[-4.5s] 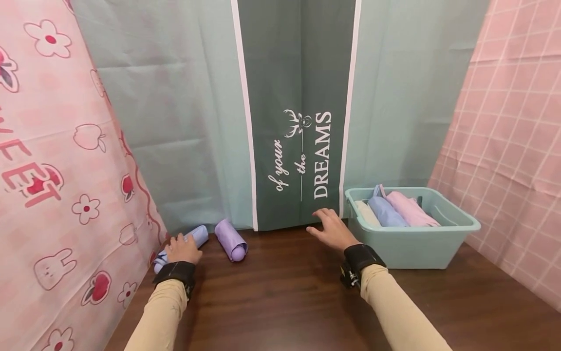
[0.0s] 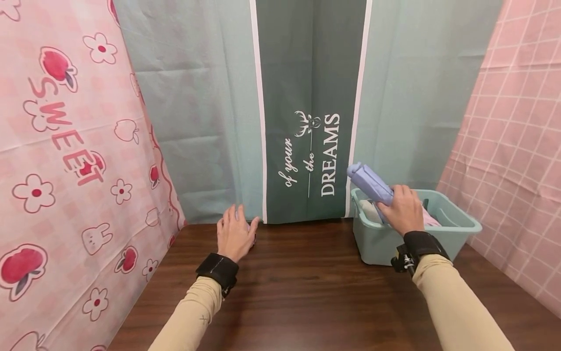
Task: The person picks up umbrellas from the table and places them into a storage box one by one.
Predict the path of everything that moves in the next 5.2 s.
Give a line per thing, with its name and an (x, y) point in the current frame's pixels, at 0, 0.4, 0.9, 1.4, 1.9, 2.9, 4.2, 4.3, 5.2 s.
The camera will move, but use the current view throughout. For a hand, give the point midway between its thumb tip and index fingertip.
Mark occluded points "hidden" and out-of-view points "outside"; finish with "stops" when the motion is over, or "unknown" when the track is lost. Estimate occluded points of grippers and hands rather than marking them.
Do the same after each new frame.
light blue folded umbrella: (378, 189) (380, 192) (377, 199) (374, 200) (372, 200) (373, 204) stops
purple folded umbrella: (242, 227) (242, 227) (242, 227) (242, 227) (242, 227) (242, 226) (238, 225) (237, 225) (273, 216)
left hand: (253, 213) (248, 214) (243, 217) (241, 218) (244, 219) (253, 229) (244, 233) (243, 233) (271, 224)
right hand: (394, 198) (394, 202) (390, 209) (385, 210) (381, 196) (329, 222) (330, 225) (329, 225) (320, 218)

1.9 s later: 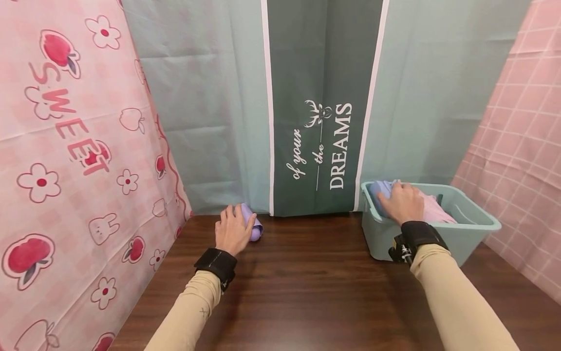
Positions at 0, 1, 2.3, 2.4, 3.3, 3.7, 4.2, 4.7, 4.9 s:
purple folded umbrella: (251, 222) (250, 218) (245, 217) (245, 217) (280, 211) (301, 226) (305, 229) (316, 213) (321, 208)
left hand: (251, 213) (260, 222) (251, 226) (250, 226) (278, 218) (299, 230) (299, 229) (276, 209) (268, 211)
right hand: (394, 191) (338, 217) (339, 220) (339, 220) (329, 214) (324, 217) (329, 224) (342, 215) (347, 214)

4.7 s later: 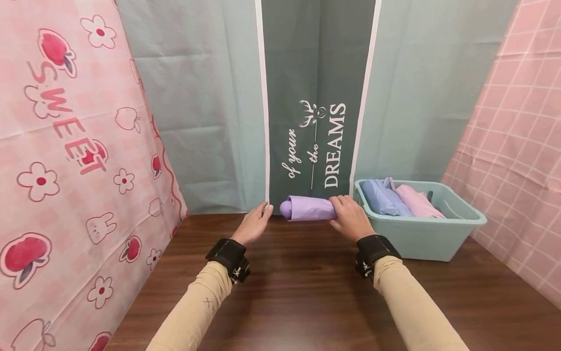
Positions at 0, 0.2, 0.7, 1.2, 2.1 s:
purple folded umbrella: (313, 209) (318, 204) (344, 178) (414, 161) (447, 200)
left hand: (274, 206) (265, 208) (256, 210) (251, 212) (254, 216)
right hand: (337, 211) (342, 210) (367, 195) (427, 182) (471, 209)

